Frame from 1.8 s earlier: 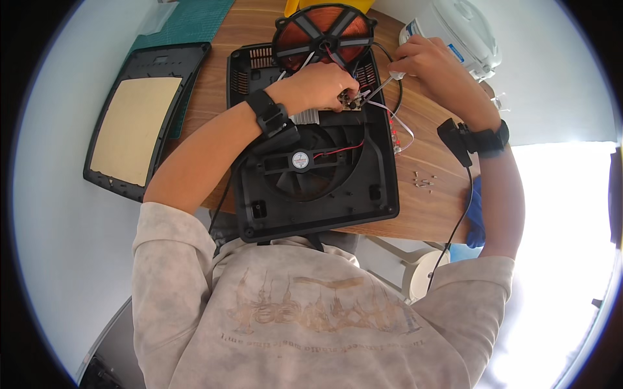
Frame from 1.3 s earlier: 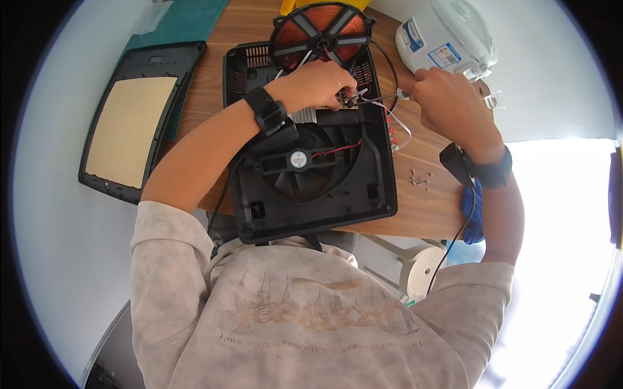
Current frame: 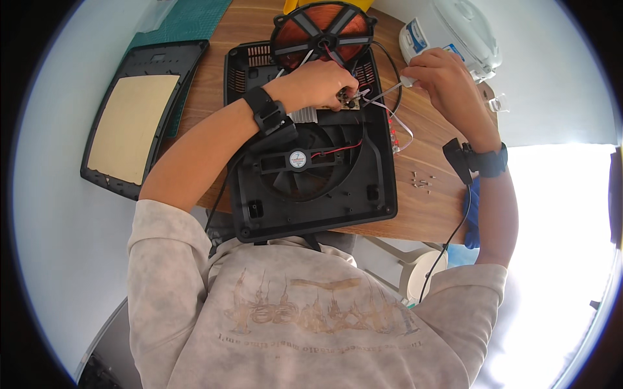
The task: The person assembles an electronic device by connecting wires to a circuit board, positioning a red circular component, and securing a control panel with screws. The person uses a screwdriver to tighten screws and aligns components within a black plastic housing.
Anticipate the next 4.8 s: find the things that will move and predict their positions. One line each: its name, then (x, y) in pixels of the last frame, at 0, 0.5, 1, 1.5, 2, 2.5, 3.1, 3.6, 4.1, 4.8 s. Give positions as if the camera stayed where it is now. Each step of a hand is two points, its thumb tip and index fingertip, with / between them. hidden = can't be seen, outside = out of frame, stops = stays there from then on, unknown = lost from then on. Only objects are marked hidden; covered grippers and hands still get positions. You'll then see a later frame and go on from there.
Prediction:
gray-handled screwdriver: (403, 83) (402, 83) (402, 83) (391, 72) (402, 88) (384, 109) (418, 94) (403, 86) (405, 87) (410, 96)
right hand: (419, 81)/(408, 71) (417, 80)/(406, 71) (418, 81)/(408, 72) (403, 63)/(395, 63) (422, 84)/(419, 85) (400, 118)/(402, 119) (430, 95)/(427, 85) (416, 86)/(408, 77) (416, 86)/(407, 76) (421, 96)/(418, 88)

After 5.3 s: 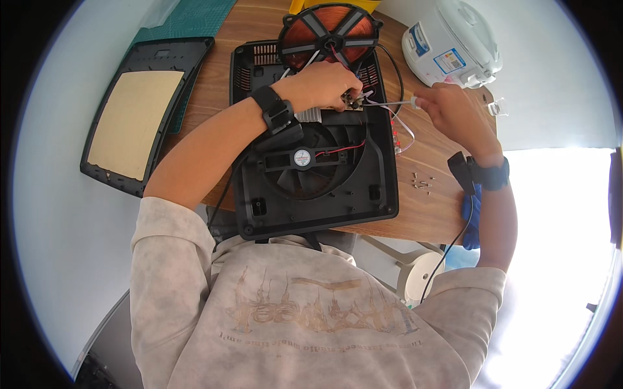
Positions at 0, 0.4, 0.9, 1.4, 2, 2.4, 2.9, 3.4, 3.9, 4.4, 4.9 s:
gray-handled screwdriver: (412, 102) (402, 108) (392, 120) (413, 116) (428, 124) (432, 133) (417, 126) (412, 109) (412, 109) (405, 90) (402, 104)
left hand: (339, 109)/(349, 97) (339, 109)/(349, 97) (342, 108)/(352, 97) (341, 109)/(352, 98) (335, 108)/(348, 96) (334, 108)/(346, 94) (271, 54)/(265, 42) (285, 47)/(285, 42) (275, 53)/(279, 48) stops
right hand: (419, 101)/(424, 100) (413, 111)/(419, 109) (405, 133)/(406, 128) (422, 121)/(428, 112) (434, 135)/(441, 126) (436, 142)/(439, 141) (429, 141)/(430, 126) (423, 118)/(424, 105) (426, 118)/(422, 103) (421, 93)/(411, 77) (407, 105)/(416, 102)

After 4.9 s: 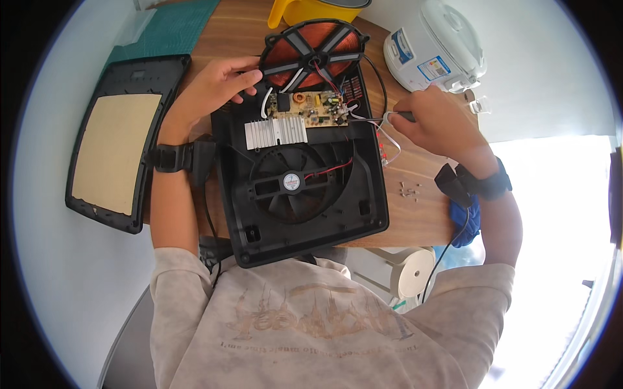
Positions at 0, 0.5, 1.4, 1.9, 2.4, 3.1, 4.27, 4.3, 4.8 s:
gray-handled screwdriver: (388, 118) (400, 131) (400, 129) (399, 129) (392, 113) (394, 136) (420, 136) stops
round copper induction coil: (312, 57) (312, 54) (312, 54) (311, 54) (310, 54) (313, 55) (325, 69) (328, 74) (309, 127)
left hand: (259, 74)/(264, 65) (261, 74)/(264, 64) (258, 78)/(257, 69) (256, 78)/(256, 69) (256, 78)/(255, 67) (259, 77)/(259, 68) (258, 69)/(259, 55) (259, 72)/(260, 57) (241, 120)/(262, 106)
right hand: (394, 119)/(401, 114) (406, 132)/(411, 132) (408, 136)/(407, 125) (409, 136)/(405, 125) (402, 114)/(407, 110) (400, 133)/(410, 140) (425, 137)/(431, 134) (428, 136)/(435, 131) (347, 154)/(346, 134)

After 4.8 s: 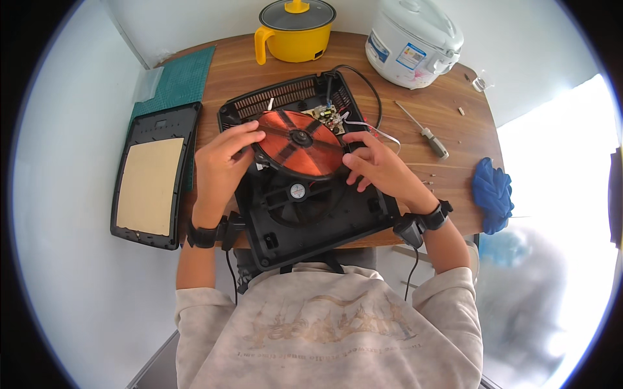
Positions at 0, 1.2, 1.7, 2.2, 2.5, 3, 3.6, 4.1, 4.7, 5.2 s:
round copper induction coil: (300, 141) (295, 132) (294, 134) (296, 138) (295, 139) (297, 138) (299, 141) (296, 141) (296, 138) (291, 129)
left hand: (247, 148)/(259, 132) (255, 147)/(257, 126) (260, 154)/(262, 135) (261, 159)/(266, 140) (260, 158)/(265, 133) (260, 157)/(266, 124) (268, 111)/(270, 108) (267, 104)/(265, 107) (253, 125)/(260, 117) (246, 122)/(253, 113)
right hand: (344, 159)/(345, 142) (339, 152)/(338, 135) (339, 156)/(336, 138) (341, 159)/(335, 143) (340, 160)/(335, 146) (337, 140)/(328, 110) (336, 137)/(323, 106) (333, 135)/(319, 106) (348, 140)/(329, 119) (337, 132)/(326, 114)

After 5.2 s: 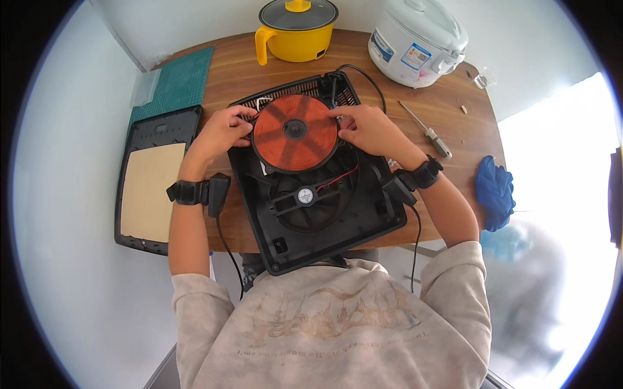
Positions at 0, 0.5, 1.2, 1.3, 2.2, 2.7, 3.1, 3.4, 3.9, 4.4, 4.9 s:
round copper induction coil: (295, 131) (298, 141) (299, 148) (300, 148) (302, 146) stops
left hand: (249, 125)/(255, 115) (256, 128)/(266, 117) (265, 147)/(267, 125) (266, 148)/(268, 125) (267, 146)/(270, 121) (262, 148)/(268, 121) (272, 141)/(302, 134) (285, 148)/(301, 133) (285, 151)/(299, 132) (285, 149)/(295, 132) (289, 151)/(301, 135)
right hand: (342, 134)/(330, 116) (339, 147)/(335, 128) (334, 137)/(323, 110) (336, 136)/(324, 111) (340, 128)/(326, 109) (338, 130)/(324, 110) (331, 126)/(317, 105) (423, 110)/(417, 97) (428, 181)/(430, 177) (417, 176)/(417, 173) (357, 120)/(357, 115)

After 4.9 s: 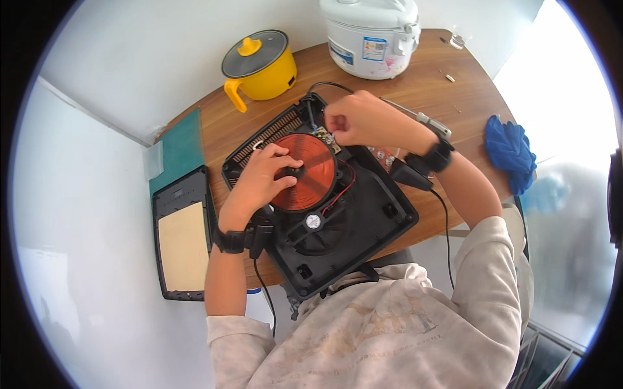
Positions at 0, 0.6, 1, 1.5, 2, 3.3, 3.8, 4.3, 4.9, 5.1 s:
right hand: (338, 135)/(337, 129) (294, 126)/(293, 126) (295, 126)/(287, 127) (297, 126)/(293, 126) (293, 127)/(291, 126) (297, 130)/(299, 128) (293, 125)/(297, 126) (294, 125)/(301, 125) (294, 126)/(298, 125) (293, 128)/(294, 125)

